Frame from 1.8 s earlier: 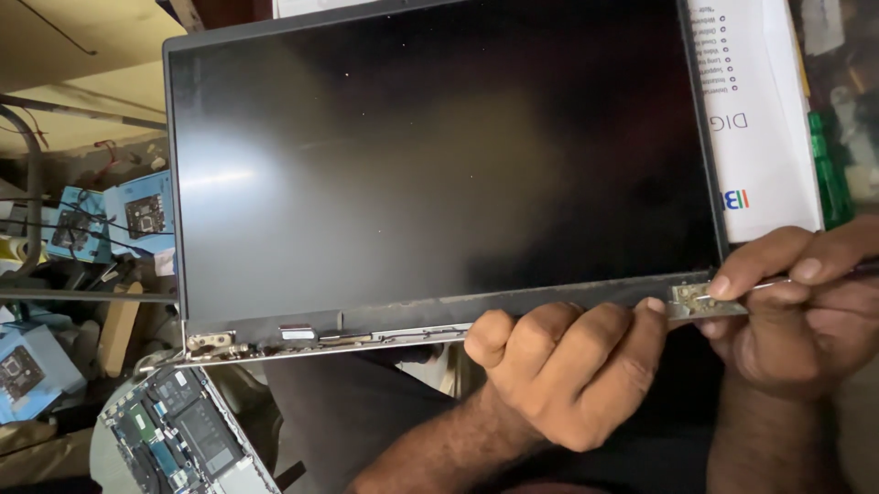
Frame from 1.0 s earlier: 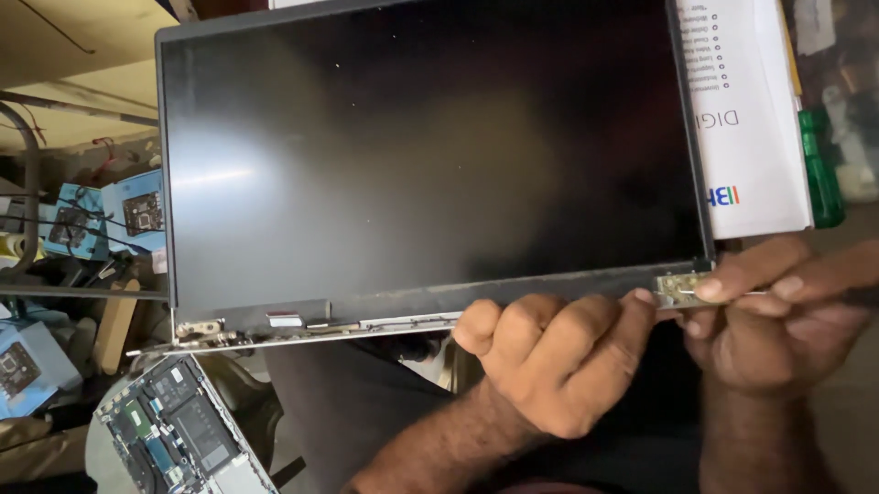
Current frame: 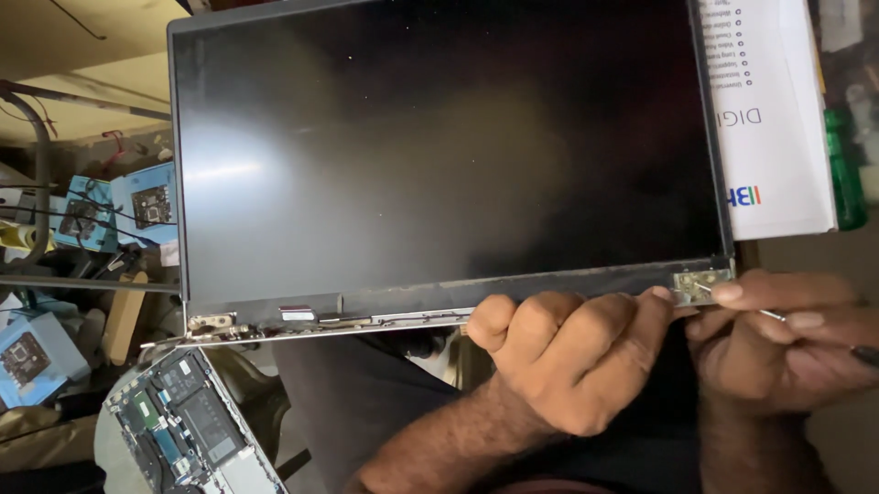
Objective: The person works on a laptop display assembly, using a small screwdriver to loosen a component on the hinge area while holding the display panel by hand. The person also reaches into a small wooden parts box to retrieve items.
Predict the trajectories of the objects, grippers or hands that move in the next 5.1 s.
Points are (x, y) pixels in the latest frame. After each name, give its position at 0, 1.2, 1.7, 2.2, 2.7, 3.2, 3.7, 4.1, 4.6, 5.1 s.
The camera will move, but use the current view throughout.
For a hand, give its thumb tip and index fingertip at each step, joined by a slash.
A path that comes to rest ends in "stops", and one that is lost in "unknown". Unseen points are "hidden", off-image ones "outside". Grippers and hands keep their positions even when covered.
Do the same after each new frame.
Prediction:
small black-handled screwdriver: (831, 340) (841, 263) (850, 274) (842, 280) (836, 253) (841, 271) (835, 298) (858, 277) (845, 287) (849, 273)
left hand: (649, 300)/(660, 285) (657, 292)/(656, 283) (649, 292)/(654, 281) (655, 292)/(652, 285) (648, 290)/(655, 281) (659, 293)/(655, 274) (659, 289)/(657, 276) (653, 293)/(657, 280) (663, 288)/(655, 277) (660, 290)/(658, 278)
right hand: (768, 289)/(791, 288) (780, 271)/(800, 255) (790, 272)/(818, 250) (776, 274)/(806, 253) (776, 264)/(795, 249) (765, 266)/(785, 275) (731, 274)/(750, 274) (803, 276)/(819, 255) (771, 277)/(801, 253) (782, 262)/(798, 250)

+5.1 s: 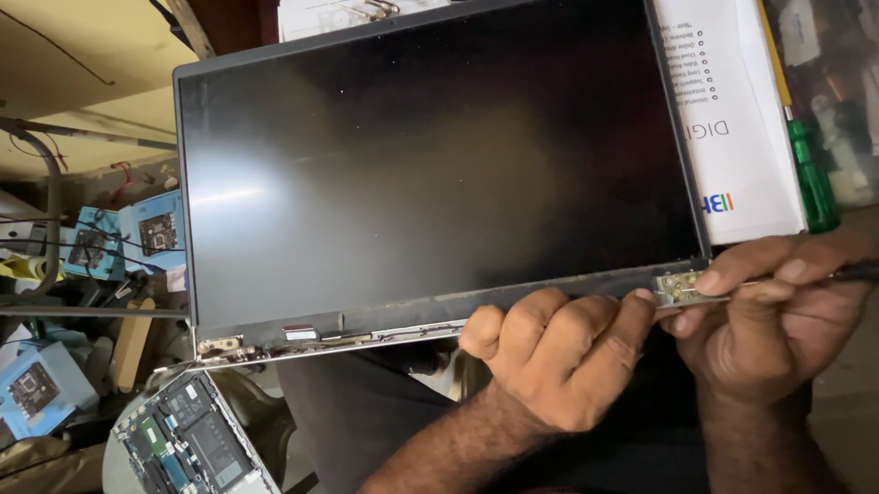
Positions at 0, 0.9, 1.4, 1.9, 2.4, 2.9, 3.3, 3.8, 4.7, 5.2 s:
laptop display assembly: (437, 173) (439, 176) (454, 180) (570, 216) (360, 122) (458, 125) (444, 146) stops
small black-handled screwdriver: (821, 276) (824, 315) (858, 298) outside outside outside outside (876, 266) (863, 263) (857, 264)
left hand: (643, 297)/(640, 286) (648, 300)/(641, 287) (669, 320)/(640, 292) (658, 365)/(725, 332) (397, 261)/(415, 253) (634, 252)/(603, 248) (658, 270)/(653, 265) (702, 277)/(684, 240) (680, 282)/(663, 213) (677, 251)/(665, 227)
right hand: (759, 267)/(773, 255) (743, 279)/(780, 276) (797, 283)/(827, 271) (868, 354)/outside (837, 299)/(851, 291) outside (854, 263)/outside (863, 263)/(876, 255) (858, 261)/(842, 275) (866, 262)/(851, 262)

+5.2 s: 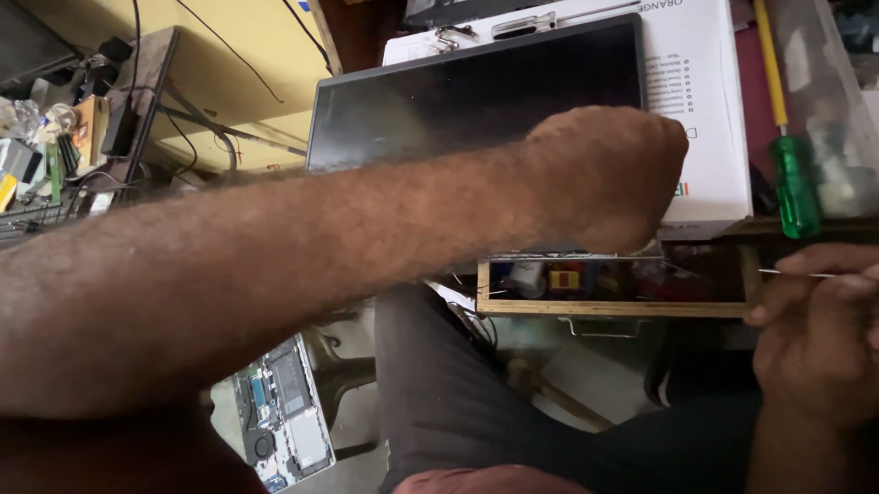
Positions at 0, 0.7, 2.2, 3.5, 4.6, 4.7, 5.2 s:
laptop display assembly: (481, 137) (481, 137) (481, 162) (474, 154) stops
small black-handled screwdriver: (843, 277) (839, 272) (778, 252) (767, 214) (755, 225) stops
left hand: (625, 216)/(624, 203) (649, 235)/(640, 207) (624, 264)/(586, 244) (599, 273)/(596, 252) (586, 268)/(592, 250) stops
right hand: (851, 275)/(839, 275) (841, 268)/(820, 269) (716, 243)/(745, 236) (730, 231)/(744, 220) (709, 243)/(726, 233) stops

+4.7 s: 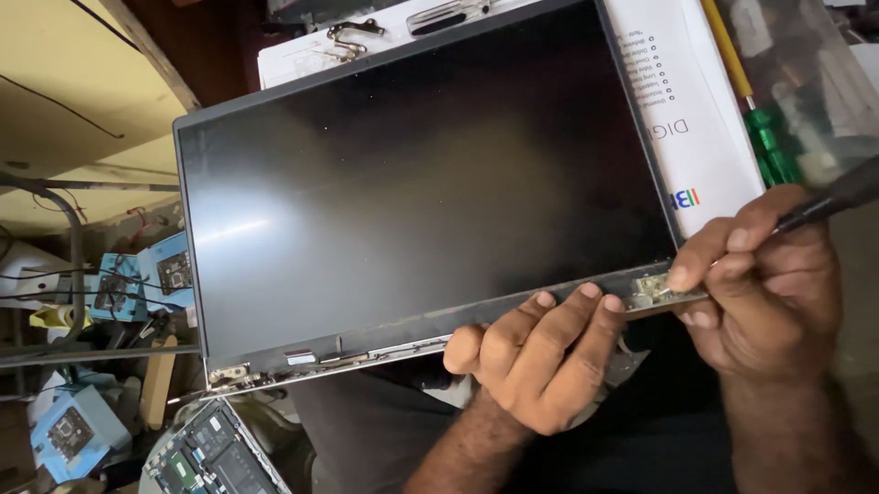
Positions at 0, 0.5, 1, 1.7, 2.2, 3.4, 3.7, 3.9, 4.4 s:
laptop display assembly: (423, 196) (423, 194) (425, 194) (428, 191) (428, 190) (452, 173) (448, 171) stops
small black-handled screwdriver: (780, 226) (780, 230) (777, 238) (790, 234) (817, 227) (788, 290) (787, 268) (784, 263) (806, 262)
left hand: (610, 315)/(608, 293) (610, 317)/(608, 295) (612, 315)/(611, 297) (615, 313)/(611, 297) (616, 306)/(609, 295) (622, 288)/(611, 289) (622, 297)/(613, 286) (619, 295)/(611, 284) (612, 297)/(608, 279)
right hand: (729, 253)/(744, 239) (737, 254)/(749, 242) (732, 256)/(741, 245) (744, 257)/(752, 244) (774, 246)/(790, 232) (732, 279)/(757, 259) (736, 269)/(754, 248) (726, 269)/(747, 246) (735, 262)/(754, 245)

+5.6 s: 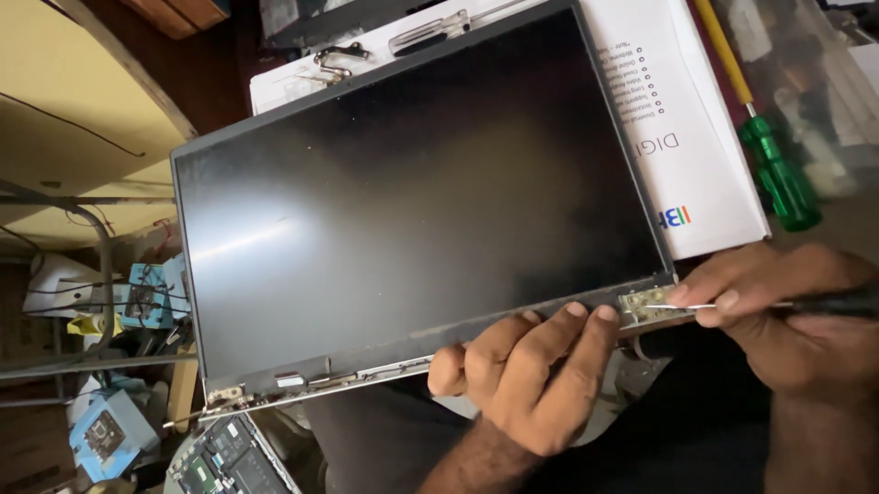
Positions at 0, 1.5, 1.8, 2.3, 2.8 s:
left hand: (613, 322)/(599, 304) (596, 334)/(599, 310) (599, 337)/(599, 312) (601, 342)/(599, 309) (598, 332)/(596, 305)

